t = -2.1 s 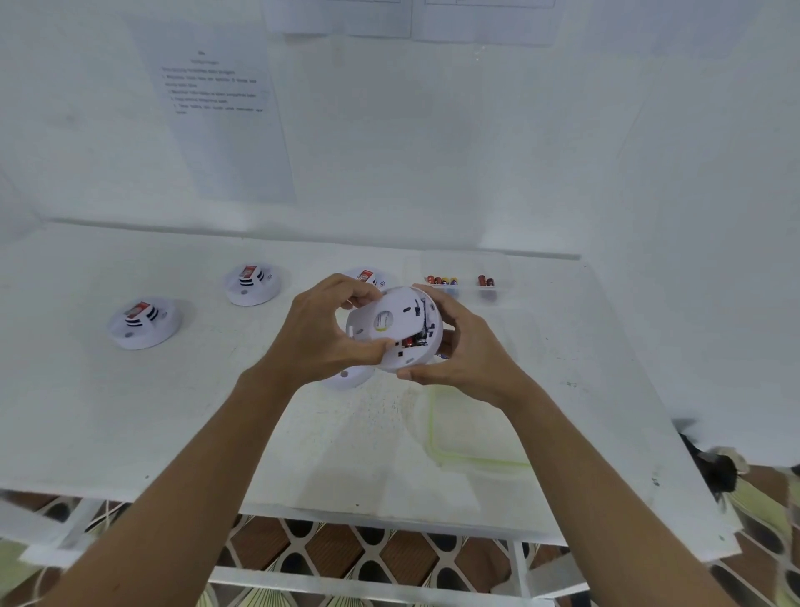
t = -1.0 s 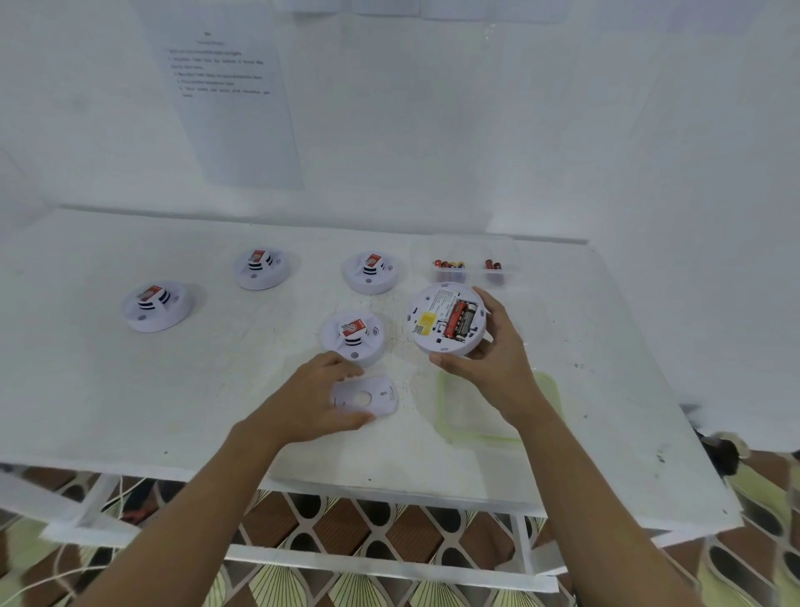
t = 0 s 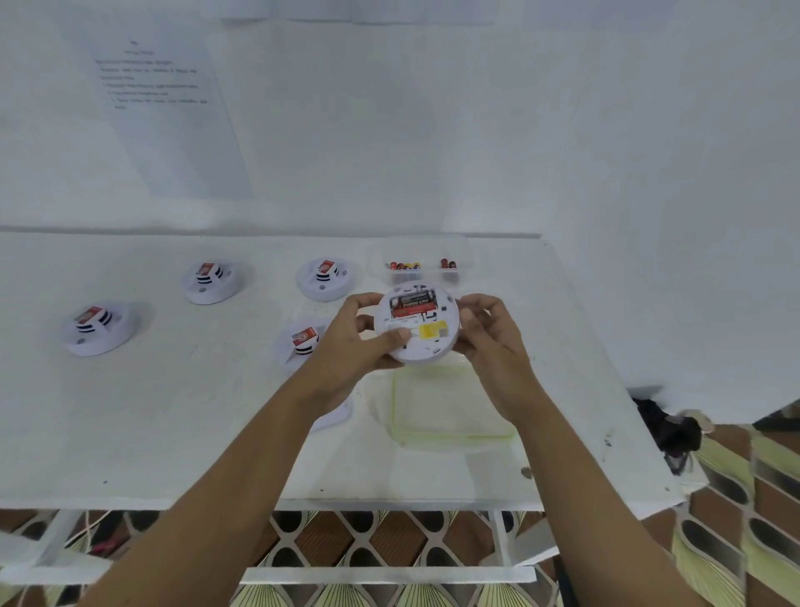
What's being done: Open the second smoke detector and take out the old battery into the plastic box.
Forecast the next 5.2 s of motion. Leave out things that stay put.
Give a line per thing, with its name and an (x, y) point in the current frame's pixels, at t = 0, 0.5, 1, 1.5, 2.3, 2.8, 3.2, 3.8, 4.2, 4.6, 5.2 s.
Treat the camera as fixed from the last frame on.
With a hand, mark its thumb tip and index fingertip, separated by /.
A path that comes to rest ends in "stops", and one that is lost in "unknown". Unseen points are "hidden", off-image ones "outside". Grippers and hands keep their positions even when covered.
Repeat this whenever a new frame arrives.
white round smoke detector: (418, 322) (454, 330) (454, 316) (463, 314) (455, 310) (461, 302) (464, 304) (469, 314) (477, 310) (506, 301) (506, 296)
red AA battery: (415, 309) (445, 331) (440, 319) (447, 317) (438, 311) (445, 305) (449, 306) (452, 316) (455, 312) (438, 298) (436, 338)
black AA battery: (412, 299) (432, 330) (430, 321) (438, 318) (429, 312) (434, 304) (439, 308) (444, 321) (465, 311) (485, 301) (485, 297)
left hand: (407, 331)/(391, 305) (414, 321)/(418, 324) (417, 307)/(429, 306) (434, 318)/(439, 292) (439, 333)/(434, 312) (438, 305)/(441, 285) (428, 299)/(448, 287) (432, 297)/(445, 299) (463, 299)/(447, 297) (440, 288)/(432, 282) (450, 330)/(434, 316)
right hand: (458, 313)/(453, 304) (471, 294)/(451, 289) (451, 338)/(456, 277) (456, 362)/(463, 280) (449, 357)/(453, 278) (452, 346)/(465, 266) (457, 348)/(468, 267) (462, 359)/(470, 277) (470, 356)/(479, 275) (494, 342)/(514, 270) (496, 336)/(513, 267)

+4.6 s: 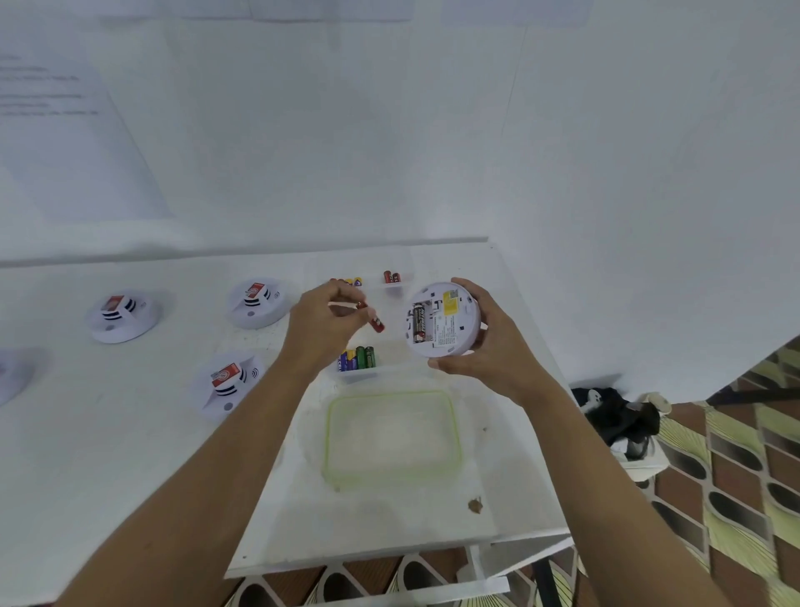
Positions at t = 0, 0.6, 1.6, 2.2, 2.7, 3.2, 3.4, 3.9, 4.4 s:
white round smoke detector: (442, 319) (443, 314) (425, 322) (419, 327) (428, 322) (432, 321) (451, 315) (457, 315) (450, 312)
red AA battery: (372, 319) (381, 358) hidden hidden hidden (380, 355) stops
black AA battery: (420, 322) (421, 316) (403, 326) (396, 333) (401, 327) (396, 305) (385, 318) (389, 354) (389, 359)
left hand: (373, 310)/(364, 303) (392, 351)/(375, 336) (397, 344)/(399, 320) (391, 345)/(392, 340) (396, 346)/(404, 320) (386, 281)/(388, 303) (378, 290)/(378, 313) (394, 333)/(374, 348) (401, 351)/(381, 342)
right hand: (432, 365)/(449, 285) (435, 359)/(449, 281) (419, 368)/(427, 287) (416, 376)/(420, 294) (419, 372)/(430, 290) (424, 368)/(437, 288) (442, 361)/(456, 285) (450, 358)/(462, 285) (443, 356)/(455, 283)

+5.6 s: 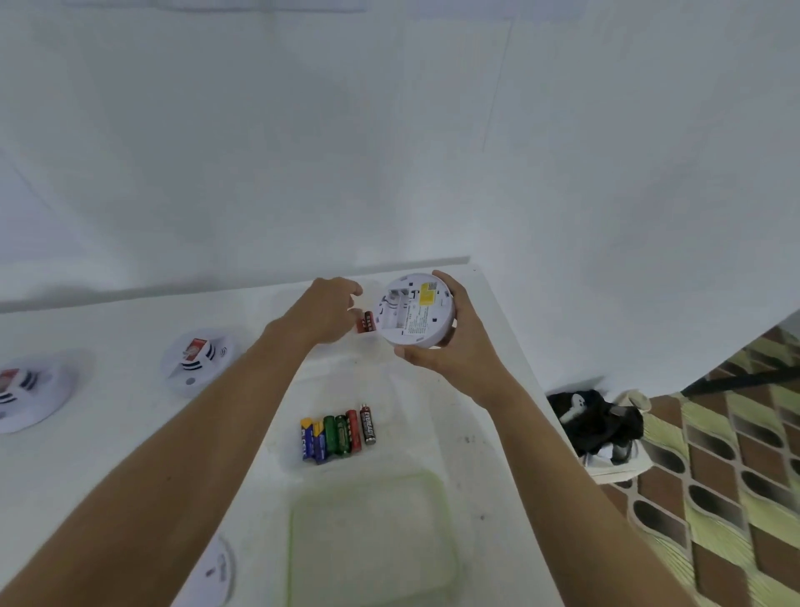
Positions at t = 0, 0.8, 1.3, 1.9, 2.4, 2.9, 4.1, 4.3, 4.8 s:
white round smoke detector: (414, 310) (422, 299) (416, 310) (418, 318) (430, 316) (437, 316) (444, 335) (455, 343) (445, 363)
red AA battery: (361, 323) (367, 321) (392, 293) (401, 317) (415, 315) (424, 315) (431, 335) (442, 342) (432, 367)
red AA battery: (370, 322) hidden hidden hidden hidden (370, 326) (414, 321) (425, 345) (415, 359)
left hand: (359, 308)/(357, 290) (365, 308)/(364, 295) (400, 289)/(384, 284) (407, 306)/(400, 303) (402, 297)/(420, 295) (375, 320)/(367, 303) (413, 328)/(402, 319) (417, 353)/(412, 342) (412, 379)/(392, 350)
right hand: (404, 355)/(428, 284) (411, 338)/(437, 274) (405, 351)/(430, 282) (404, 362)/(432, 289) (415, 360)/(442, 289) (422, 360)/(450, 286) (431, 382)/(457, 305) (440, 390)/(468, 312) (430, 418)/(459, 332)

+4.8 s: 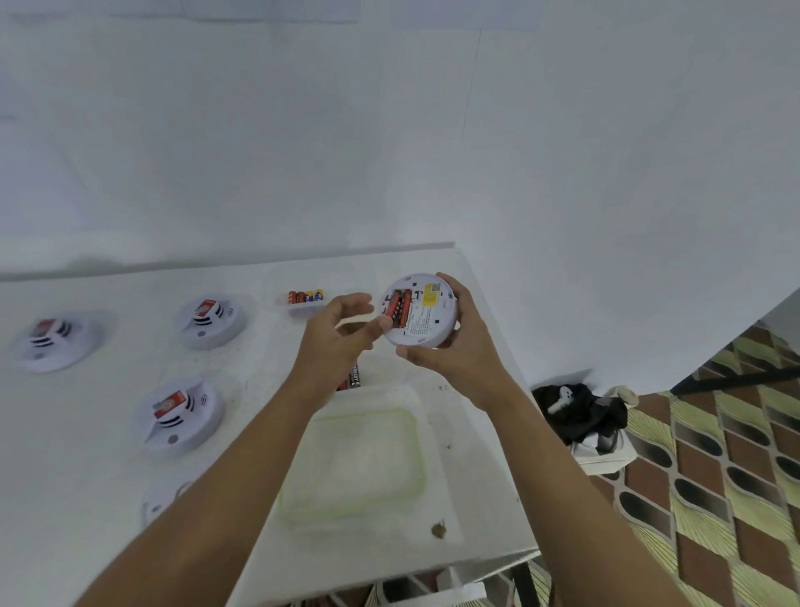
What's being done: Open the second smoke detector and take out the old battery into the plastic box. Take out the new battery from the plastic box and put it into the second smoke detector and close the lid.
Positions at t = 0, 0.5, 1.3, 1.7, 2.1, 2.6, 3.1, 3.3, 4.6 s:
white round smoke detector: (418, 310) (418, 307) (347, 352) (265, 384) (219, 406) (149, 433) (134, 435) (133, 433) (128, 431)
white smoke detector lid: (165, 503) (165, 503) (165, 503) (200, 487) (149, 487) (102, 445) (100, 440) (99, 441) (116, 431)
red AA battery: (405, 309) (404, 306) (331, 352) (249, 386) (204, 407) hidden hidden hidden hidden
red AA battery: (392, 307) (392, 304) (317, 353) (235, 387) (189, 410) hidden hidden hidden hidden
left hand: (387, 319)/(374, 302) (385, 315)/(396, 323) (269, 385)/(271, 389) (216, 531)/(193, 449) (157, 521)/(145, 466) (113, 477)/(98, 408) (110, 479)/(116, 400) (114, 473)/(111, 405) (99, 474)/(125, 386)
right hand: (404, 355)/(430, 286) (405, 354)/(431, 281) (341, 409)/(359, 317) (254, 448)/(278, 350) (206, 472)/(236, 366) (134, 503)/(158, 387) (128, 504)/(140, 386) (127, 504)/(139, 388) (133, 496)/(130, 385)

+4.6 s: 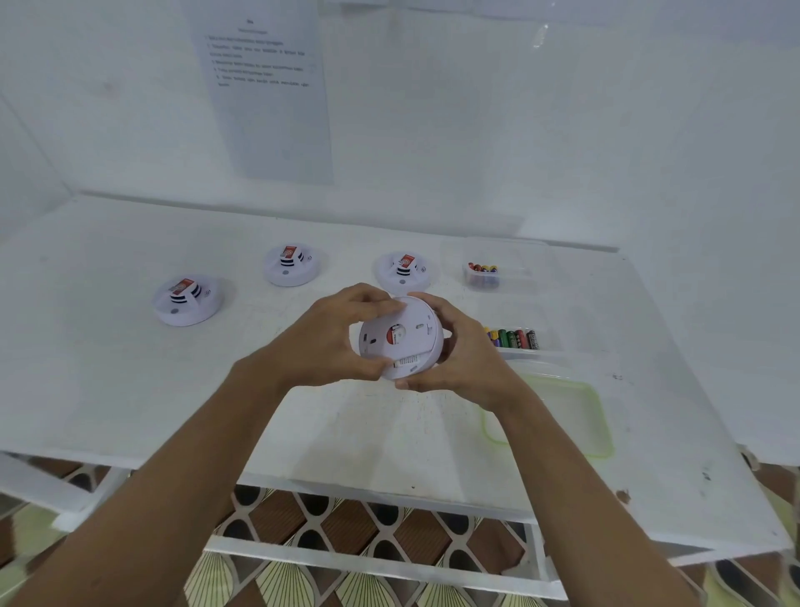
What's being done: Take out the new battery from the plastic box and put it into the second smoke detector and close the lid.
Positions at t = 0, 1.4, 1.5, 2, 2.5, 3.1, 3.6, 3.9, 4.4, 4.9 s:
white round smoke detector: (404, 337) (385, 323) (384, 320) (375, 316) (370, 318) (365, 317) (348, 321) (324, 332) (285, 341) (289, 312)
left hand: (390, 361)/(403, 302) (357, 323)/(366, 314) (353, 321)/(366, 309) (380, 342)/(352, 279) (376, 343)/(354, 281) (370, 345)/(346, 283) (352, 350)/(330, 289) (318, 354)/(299, 304) (276, 360)/(260, 312) (284, 329)/(267, 283)
right hand: (402, 387)/(404, 303) (419, 314)/(400, 314) (418, 318)/(401, 299) (405, 326)/(406, 288) (395, 336)/(404, 287) (388, 338)/(395, 289) (372, 341)/(379, 296) (342, 348)/(351, 306) (299, 358)/(311, 313) (307, 328)/(317, 283)

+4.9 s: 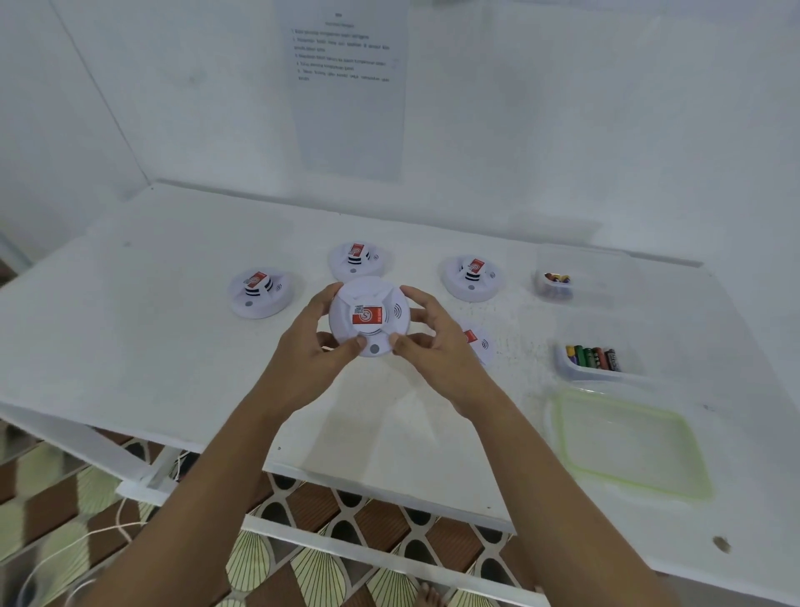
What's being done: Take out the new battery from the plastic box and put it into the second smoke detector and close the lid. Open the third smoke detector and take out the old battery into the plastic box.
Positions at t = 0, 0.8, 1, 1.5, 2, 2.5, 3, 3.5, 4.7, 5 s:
white round smoke detector: (369, 315) (389, 298) (381, 297) (344, 295) (336, 305) (351, 315) (353, 320) (353, 324) (353, 324) hidden
white round smoke detector: (358, 260) (358, 260) (358, 260) (358, 260) (358, 260) (358, 260) (358, 260) (354, 261) (375, 264) (407, 291)
left hand: (366, 333)/(351, 286) (388, 312)/(374, 265) (380, 312)/(359, 271) (335, 309)/(316, 272) (320, 318)/(311, 282) (334, 323)/(329, 290) (337, 323)/(332, 305) (308, 349)/(303, 323) (324, 291)/(333, 262) (397, 275)/(396, 271)
right hand: (388, 333)/(398, 288) (411, 314)/(415, 270) (401, 314)/(406, 270) (358, 311)/(367, 270) (341, 317)/(353, 283) (355, 324)/(370, 295) (344, 323)/(371, 306) (345, 278)/(355, 247) (360, 261)/(382, 248) (430, 273)/(398, 280)

